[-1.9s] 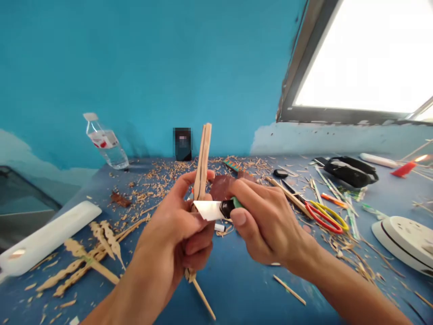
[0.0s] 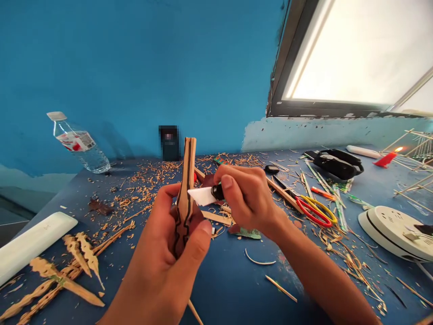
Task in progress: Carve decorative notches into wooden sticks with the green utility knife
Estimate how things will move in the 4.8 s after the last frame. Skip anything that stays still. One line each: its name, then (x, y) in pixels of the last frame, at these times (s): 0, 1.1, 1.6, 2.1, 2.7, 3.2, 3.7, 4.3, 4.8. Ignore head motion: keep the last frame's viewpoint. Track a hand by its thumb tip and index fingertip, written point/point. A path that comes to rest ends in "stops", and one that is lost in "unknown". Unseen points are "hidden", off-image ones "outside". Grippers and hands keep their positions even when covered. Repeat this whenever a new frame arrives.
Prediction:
wooden stick with black drawn pattern: (184, 206) (197, 211) (196, 209) (202, 193) (216, 219) (181, 226) outside outside (153, 313)
green and black utility knife: (222, 191) (214, 178) (232, 179) (222, 186) (256, 124) (223, 193) (225, 246) (211, 237) (189, 165)
left hand: (213, 213)/(197, 202) (216, 197)/(212, 204) (208, 191)/(211, 199) (218, 190)/(215, 200) (228, 187)/(224, 199) (214, 210)/(188, 183) (212, 310)/(203, 257) outside (164, 273)/(168, 274)
right hand: (220, 178)/(220, 197) (220, 162)/(221, 175) (225, 162)/(235, 185) (226, 174)/(235, 191) (254, 112)/(247, 123) (209, 172)/(229, 198) (211, 222)/(237, 251) (214, 221)/(214, 242) (176, 172)/(189, 167)

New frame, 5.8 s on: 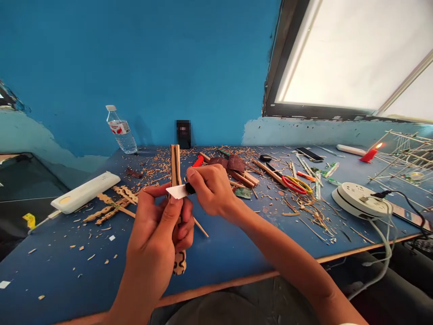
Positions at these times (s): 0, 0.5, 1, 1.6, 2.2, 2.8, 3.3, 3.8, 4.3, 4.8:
wooden stick with black drawn pattern: (177, 206) (175, 222) (173, 234) (177, 234) (151, 247) (164, 246) (178, 244) (175, 247) (188, 249) (184, 259)
green and black utility knife: (194, 188) (185, 172) (188, 183) (193, 198) (194, 157) (184, 210) (187, 166) (206, 198) (197, 199) (211, 183)
left hand: (185, 197)/(172, 198) (192, 207)/(176, 213) (182, 217)/(168, 216) (187, 214)/(173, 215) (159, 228)/(152, 217) (177, 227)/(160, 225) (191, 221)/(178, 217) (186, 234)/(172, 222) (199, 228)/(185, 226) (195, 242)/(179, 229)
right hand: (186, 172)/(202, 191) (187, 155)/(191, 172) unknown

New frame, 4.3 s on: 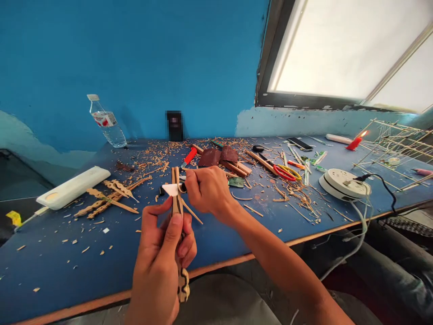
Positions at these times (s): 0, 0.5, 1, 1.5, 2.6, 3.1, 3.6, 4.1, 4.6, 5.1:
wooden stick with black drawn pattern: (179, 231) (175, 240) (177, 239) hidden (206, 189) (215, 177) (214, 183) (199, 198) (188, 225) (197, 203)
green and black utility knife: (188, 187) (202, 170) (191, 200) (156, 161) (246, 192) (246, 200) (246, 209) (260, 222) (264, 188) (227, 198)
left hand: (189, 212)/(175, 211) (185, 224)/(170, 214) (191, 217)/(176, 218) unknown
right hand: (185, 171)/(192, 189) (190, 162)/(198, 183) (186, 186)/(198, 202) (152, 155)/(157, 165) (231, 191)/(234, 195) unknown

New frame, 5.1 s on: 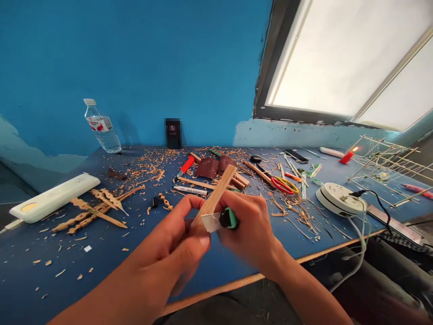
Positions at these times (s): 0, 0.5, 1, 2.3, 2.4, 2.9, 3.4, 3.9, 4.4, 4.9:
wooden stick with black drawn pattern: (196, 227) (199, 175) (181, 154) (189, 150) (184, 149) (192, 160) (194, 162) (194, 166) (202, 158) (176, 154)
green and black utility knife: (228, 218) (216, 172) (198, 140) (237, 118) (223, 124) (220, 130) (209, 139) (204, 147) (225, 121) (214, 131)
left hand: (213, 225)/(212, 213) (214, 171)/(210, 174) (196, 142)/(193, 142) (212, 140)/(204, 142) (208, 138)/(200, 140) (216, 139)/(210, 144) (206, 144)/(201, 148) (210, 151)/(207, 158) (216, 133)/(212, 136) (198, 129)/(194, 140)
right hand: (219, 219)/(224, 222) (211, 173)/(214, 171) (193, 145)/(198, 142) (211, 110)/(215, 124) (208, 123)/(215, 131) (213, 120)/(217, 135) (207, 140)/(208, 142) (202, 146)/(207, 146) (208, 116)/(219, 129) (203, 120)/(222, 136)

